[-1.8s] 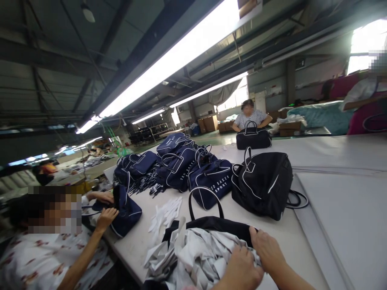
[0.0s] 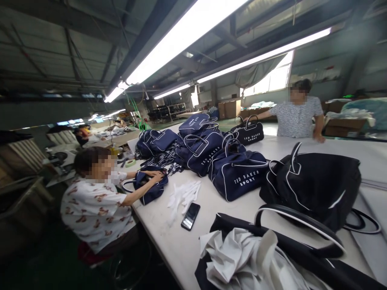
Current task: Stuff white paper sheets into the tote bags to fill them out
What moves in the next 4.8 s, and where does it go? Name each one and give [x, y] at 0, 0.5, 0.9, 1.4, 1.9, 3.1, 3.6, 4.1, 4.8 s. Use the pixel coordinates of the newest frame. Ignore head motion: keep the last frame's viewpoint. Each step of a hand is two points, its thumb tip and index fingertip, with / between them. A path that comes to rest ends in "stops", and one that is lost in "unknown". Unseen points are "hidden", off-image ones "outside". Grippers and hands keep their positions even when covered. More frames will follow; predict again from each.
black tote bag with white trim: hidden hidden outside [290, 289] [321, 286] outside outside outside outside
crumpled white stuffing paper: hidden hidden [264, 288] outside outside outside outside outside outside

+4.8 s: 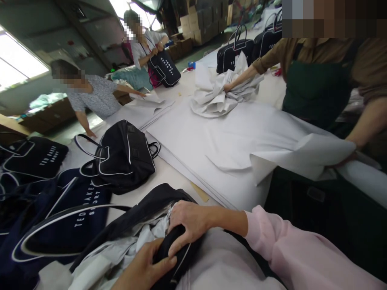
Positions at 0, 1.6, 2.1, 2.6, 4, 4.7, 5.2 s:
black tote bag with white trim: [133, 246] hidden outside outside outside outside outside
crumpled white stuffing paper: [124, 254] hidden hidden outside outside outside outside

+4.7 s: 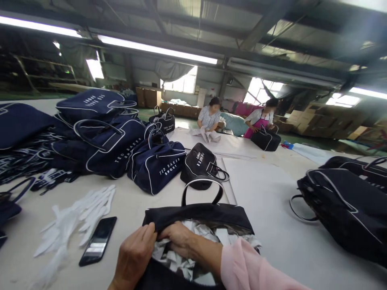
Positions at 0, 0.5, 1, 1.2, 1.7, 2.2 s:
black tote bag with white trim: [197, 250] [194, 261] [187, 263] [190, 258] [190, 252] [184, 257]
crumpled white stuffing paper: [197, 250] [191, 267] [182, 255] [184, 256] [179, 241] hidden
left hand: [155, 230]/[158, 225] [150, 241]/[141, 229] [128, 273]/[131, 272] [148, 283]/[155, 264] [153, 265]/[157, 268] [163, 259]/[168, 263]
right hand: [157, 237]/[159, 233] [165, 255]/[158, 247] unknown

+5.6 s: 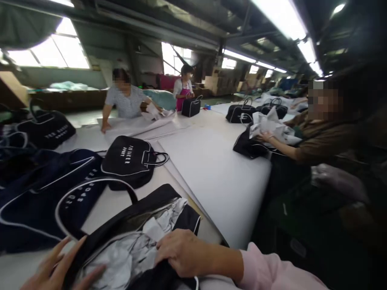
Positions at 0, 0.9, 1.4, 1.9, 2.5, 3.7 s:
black tote bag with white trim: [130, 246] [113, 279] [134, 263] outside outside outside
crumpled white stuffing paper: [133, 248] [109, 270] [126, 247] [95, 275] [105, 270] [120, 252]
right hand: [167, 259]/[153, 268] [180, 211]/[177, 202] [176, 206]/[177, 212] outside outside outside

